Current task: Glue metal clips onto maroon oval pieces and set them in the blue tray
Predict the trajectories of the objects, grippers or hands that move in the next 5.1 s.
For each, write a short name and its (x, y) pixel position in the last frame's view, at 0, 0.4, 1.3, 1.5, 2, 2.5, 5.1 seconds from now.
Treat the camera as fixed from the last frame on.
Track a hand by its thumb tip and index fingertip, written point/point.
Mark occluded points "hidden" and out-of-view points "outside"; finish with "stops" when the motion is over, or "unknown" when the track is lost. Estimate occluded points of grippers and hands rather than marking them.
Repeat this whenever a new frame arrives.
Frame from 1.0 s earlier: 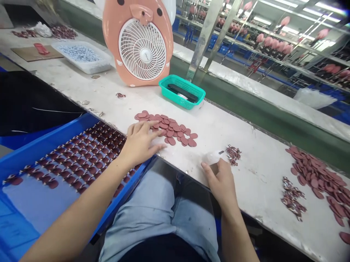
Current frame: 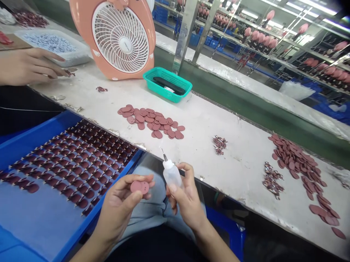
translucent glue bottle: (173, 178) (207, 201) (190, 204) (190, 204) (190, 204) (194, 201) (196, 152)
maroon oval piece: (140, 188) (147, 192) (145, 191) (144, 190) (143, 191) (144, 192) hidden
left hand: (145, 189)/(144, 180) (144, 193)/(151, 179) (145, 192)/(149, 179) stops
right hand: (169, 185)/(173, 170) (224, 214)/(202, 184) (192, 212)/(187, 188) (192, 212)/(187, 188) (192, 210)/(187, 188) (193, 211)/(191, 185) (220, 173)/(213, 166)

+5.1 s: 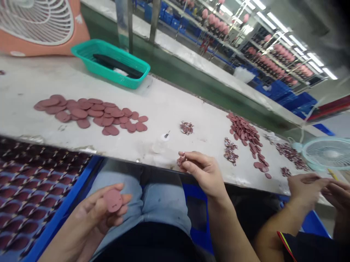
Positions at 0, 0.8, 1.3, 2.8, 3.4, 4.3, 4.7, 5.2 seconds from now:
maroon oval piece: hidden (115, 210) (115, 211) (96, 248) (104, 220) (108, 207) (100, 214) (76, 226)
small metal clip: (182, 159) (119, 209) (117, 213) outside (107, 232) (110, 215) (103, 219) (81, 219)
right hand: (183, 161)/(178, 156) (122, 215)/(110, 214) (122, 217)/(112, 213) outside (114, 228)/(105, 228) (117, 211)/(107, 215) (109, 220)/(100, 222) (87, 232)/(80, 212)

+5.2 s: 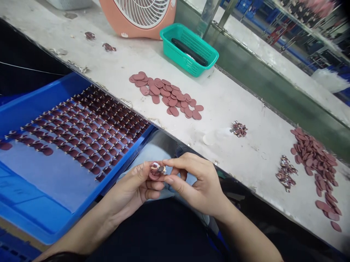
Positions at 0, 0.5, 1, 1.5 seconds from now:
maroon oval piece: (156, 172) (152, 161) (128, 147) (42, 153)
small metal clip: (159, 169) (156, 161) (119, 154) (30, 155)
left hand: (153, 165)/(160, 172) (141, 157)/(155, 156) (125, 155)/(124, 158) (45, 155)/(37, 155)
right hand: (166, 180)/(162, 164) (157, 166)/(151, 159) (126, 160)/(123, 152) (153, 173)/(148, 169)

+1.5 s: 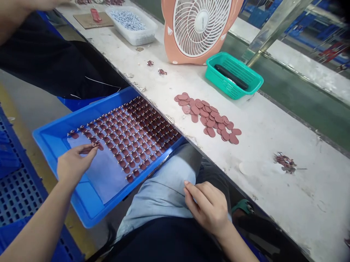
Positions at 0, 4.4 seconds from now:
translucent glue bottle: (256, 168) (298, 250)
maroon oval piece: (100, 146) (150, 164)
small metal clip: (93, 146) (148, 161)
left hand: (101, 149)/(96, 148) (216, 195)/(210, 179)
right hand: (187, 190)/(184, 185) outside/(262, 209)

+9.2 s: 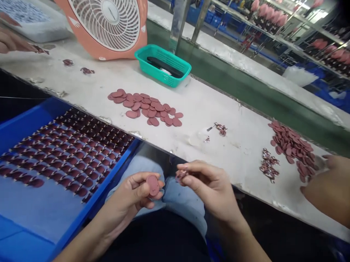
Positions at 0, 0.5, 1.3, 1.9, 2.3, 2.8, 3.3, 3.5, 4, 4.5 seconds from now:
maroon oval piece: (153, 186) (155, 187) (154, 187) (154, 190) (153, 191) (152, 188) (149, 187) (148, 181) (117, 165) (32, 187)
small metal clip: (181, 175) (161, 185) (156, 190) (155, 198) (154, 198) (152, 193) (150, 189) (149, 185) (105, 177) (19, 191)
left hand: (157, 181)/(159, 177) (154, 183)/(160, 184) (151, 185)/(158, 184) (153, 189)/(158, 187) (152, 190)/(157, 188) (150, 187)/(157, 188) (144, 183)/(153, 186) (135, 178)/(153, 177) (115, 175)/(112, 178) (44, 188)/(30, 189)
right hand: (183, 179)/(180, 169) (162, 191)/(159, 185) (161, 193)/(155, 189) (160, 197)/(155, 193) (158, 198)/(153, 195) (155, 200)/(150, 190) (153, 195)/(145, 184) (152, 187)/(146, 180) (114, 179)/(110, 173) (132, 194)/(126, 192)

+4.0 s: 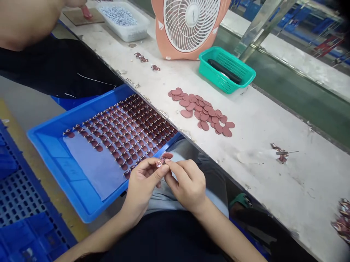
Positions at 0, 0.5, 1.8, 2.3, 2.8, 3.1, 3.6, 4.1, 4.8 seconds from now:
translucent glue bottle: (253, 156) (253, 156) (253, 159) (280, 200) (234, 209) (232, 188) (281, 229) (271, 227) (279, 229)
maroon oval piece: (167, 156) (103, 150) (117, 160) (117, 160) (117, 160) (117, 160) hidden hidden hidden
small metal clip: (160, 163) (96, 151) hidden hidden hidden hidden hidden hidden hidden
maroon oval piece: hidden hidden hidden (204, 167) (199, 210) (191, 184) (200, 181) (203, 186) (204, 186)
left hand: (170, 165)/(164, 166) (108, 154)/(101, 151) (188, 133)/(190, 115) (207, 169)/(201, 152) (211, 228)/(201, 203) (193, 182)/(195, 175) (201, 180)/(198, 170) (207, 187)/(203, 175) (206, 188)/(204, 176)
right hand: (167, 168)/(165, 161) (177, 187)/(173, 184) (241, 153)/(250, 149) (256, 198)/(255, 181) (214, 222)/(214, 197) (231, 194)/(232, 176) (301, 250)/(256, 200) (278, 241)/(258, 201) (281, 239)/(252, 200)

